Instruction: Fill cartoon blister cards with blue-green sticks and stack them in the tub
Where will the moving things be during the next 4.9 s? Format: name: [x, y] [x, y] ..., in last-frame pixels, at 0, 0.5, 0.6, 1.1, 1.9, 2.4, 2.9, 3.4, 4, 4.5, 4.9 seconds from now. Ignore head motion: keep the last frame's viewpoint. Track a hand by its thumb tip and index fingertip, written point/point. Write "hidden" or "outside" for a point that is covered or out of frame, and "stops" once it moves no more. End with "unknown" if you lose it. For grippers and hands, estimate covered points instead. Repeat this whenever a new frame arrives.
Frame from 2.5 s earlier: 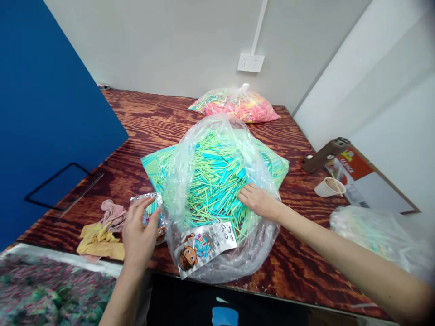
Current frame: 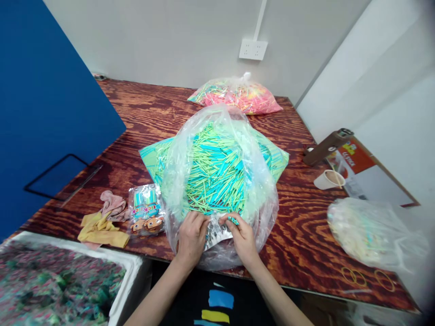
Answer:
cartoon blister card pouch: [211, 234] [209, 234] [209, 233] [205, 233] [206, 225] [205, 226] [206, 228] [208, 232] [213, 229] [206, 240] [145, 206]
bunch of blue-green sticks: [233, 220] [234, 220] [234, 220] [234, 220] [238, 211] [236, 201] [244, 186] [228, 194] [217, 216] hidden hidden
left hand: [207, 219]/[210, 224] [202, 217]/[205, 218] [201, 215]/[204, 217] [200, 214]/[201, 216] [208, 206]/[209, 208] [210, 208]/[209, 209] [210, 209]/[210, 210] [215, 212]/[213, 211] [216, 213]/[216, 208] [217, 227]/[217, 220] [145, 191]/[143, 192]
right hand: [227, 219]/[222, 223] [228, 220]/[223, 222] [228, 219]/[223, 222] [228, 220]/[223, 222] [232, 210]/[228, 212] [235, 203]/[230, 203] [239, 186]/[237, 188] [229, 183]/[227, 188] [225, 203]/[219, 205] [220, 221]/[212, 223] [244, 200]/[240, 200]

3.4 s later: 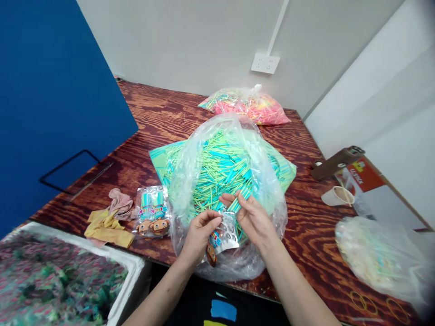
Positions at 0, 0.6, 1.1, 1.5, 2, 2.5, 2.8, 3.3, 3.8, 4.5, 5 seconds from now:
cartoon blister card pouch: [215, 239] [221, 237] [216, 248] [153, 207] [156, 208] [152, 209] stops
bunch of blue-green sticks: [238, 203] [227, 224] hidden hidden hidden hidden hidden hidden hidden hidden hidden
left hand: [223, 219]/[221, 218] [225, 220]/[225, 215] [226, 235]/[226, 228] [155, 192]/[152, 192] [149, 194]/[140, 186] [218, 249]/[223, 230] [217, 248]/[223, 232] stops
right hand: [240, 192]/[237, 196] [236, 212]/[229, 213] [231, 230]/[223, 231] [252, 210]/[248, 210] [245, 220]/[238, 217] [252, 213]/[252, 214] [241, 227]/[244, 227] [240, 230]/[242, 229] [249, 219]/[246, 220] [232, 214]/[218, 207] [228, 214]/[227, 213]

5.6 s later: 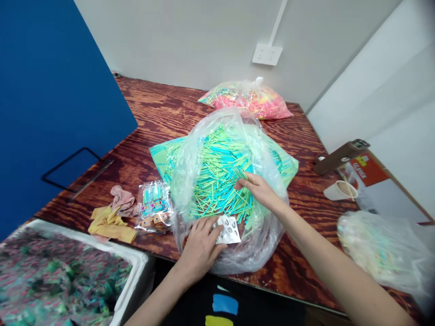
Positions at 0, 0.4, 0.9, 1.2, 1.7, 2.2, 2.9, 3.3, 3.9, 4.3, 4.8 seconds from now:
cartoon blister card pouch: [219, 231] [219, 231] [219, 231] [219, 231] [219, 231] [219, 231] [224, 232] [214, 232] [211, 236] [213, 236] [219, 244]
bunch of blue-green sticks: [241, 175] [242, 191] [243, 203] [231, 225] [234, 225] [238, 226] [244, 223] [245, 221] [245, 222] [242, 205] [245, 197]
left hand: [223, 243]/[225, 228] [235, 217]/[237, 229] [228, 206]/[228, 205] [231, 207]/[238, 201] [233, 238]/[238, 214] [223, 228]/[220, 222] [213, 213]/[217, 213] [205, 208]/[207, 210] [208, 211]/[208, 216] [217, 213]/[218, 218] [226, 218]/[227, 223]
right hand: [237, 180]/[237, 187] [236, 187]/[236, 192] [239, 200]/[237, 204] [223, 224]/[223, 229] [225, 226]/[219, 220] [231, 226]/[224, 227] [238, 222]/[232, 224] [239, 221]/[232, 222] [239, 221]/[233, 221] [243, 206]/[239, 207] [249, 188]/[247, 190]

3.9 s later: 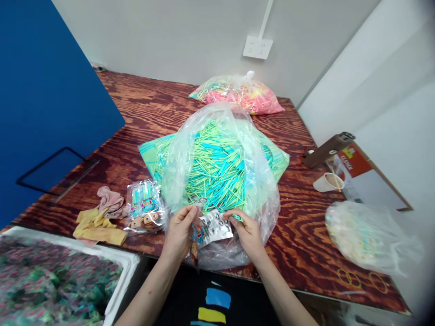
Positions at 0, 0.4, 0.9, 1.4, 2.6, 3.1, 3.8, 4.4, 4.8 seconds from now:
cartoon blister card pouch: [198, 234] [204, 233] [210, 240] [212, 236] [215, 243] [211, 248] [148, 206] [144, 206] [144, 206]
bunch of blue-green sticks: [237, 217] [235, 200] [235, 193] [229, 208] [220, 230] hidden hidden hidden hidden
left hand: [199, 208]/[200, 213] [209, 210]/[210, 215] [217, 214]/[218, 219] [218, 216]/[220, 213] [219, 221]/[218, 217] [223, 229]/[225, 222] [146, 186]/[142, 184] [207, 224]/[210, 221] [210, 228]/[212, 223]
right hand: [230, 217]/[225, 217] [236, 201]/[231, 203] [239, 184]/[237, 185] [232, 203]/[230, 189] [229, 222]/[225, 216] [221, 224]/[214, 226] [241, 204]/[238, 205] [229, 205]/[228, 207] [231, 185]/[226, 186]

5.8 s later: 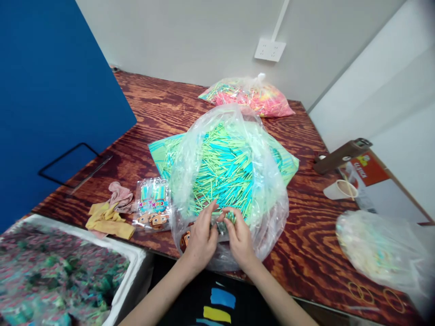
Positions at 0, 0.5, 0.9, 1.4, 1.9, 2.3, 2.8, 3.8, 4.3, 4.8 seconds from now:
cartoon blister card pouch: [212, 232] [212, 232] [212, 232] [212, 232] [216, 234] [214, 234] [206, 232] [211, 246] [215, 247] [213, 244]
bunch of blue-green sticks: [225, 216] [228, 220] [230, 223] [240, 224] [242, 224] [243, 224] [240, 225] [241, 211] [233, 216] [221, 231]
left hand: [214, 223]/[217, 201] [225, 235]/[235, 213] [212, 222]/[217, 216] [223, 231]/[220, 218] [216, 215]/[213, 221] [212, 211]/[217, 207] [203, 205]/[201, 219] [221, 221]/[222, 234] [224, 224]/[230, 226] [221, 219]/[224, 217]
right hand: [228, 217]/[224, 210] [221, 226]/[214, 217] [224, 222]/[219, 225] [235, 223]/[229, 225] [236, 223]/[230, 223] [236, 223]/[230, 224] [234, 224]/[229, 224] [244, 203]/[242, 204] [230, 215]/[224, 208] [231, 220]/[223, 219]

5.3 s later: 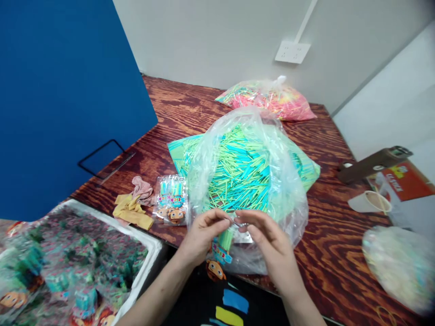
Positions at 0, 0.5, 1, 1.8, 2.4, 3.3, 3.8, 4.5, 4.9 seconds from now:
cartoon blister card pouch: [222, 249] [176, 198] [176, 196] stops
bunch of blue-green sticks: hidden hidden hidden [238, 179] [248, 191] [250, 216] [257, 219] [249, 211] [247, 216]
left hand: [228, 219]/[228, 218] [172, 173]/[171, 176] [183, 193]/[180, 183] [194, 200]/[194, 190] [245, 179]/[243, 177] [252, 186]/[250, 192] [248, 200]/[257, 200] [243, 231]/[238, 244] [231, 221]/[233, 219]
right hand: [251, 223]/[244, 216] [267, 202]/[262, 203] [238, 206]/[236, 206] [239, 184]/[236, 186] [239, 195]/[240, 201] [248, 204]/[245, 205] [245, 208]/[247, 211] [249, 201]/[248, 202] [241, 217]/[238, 210]

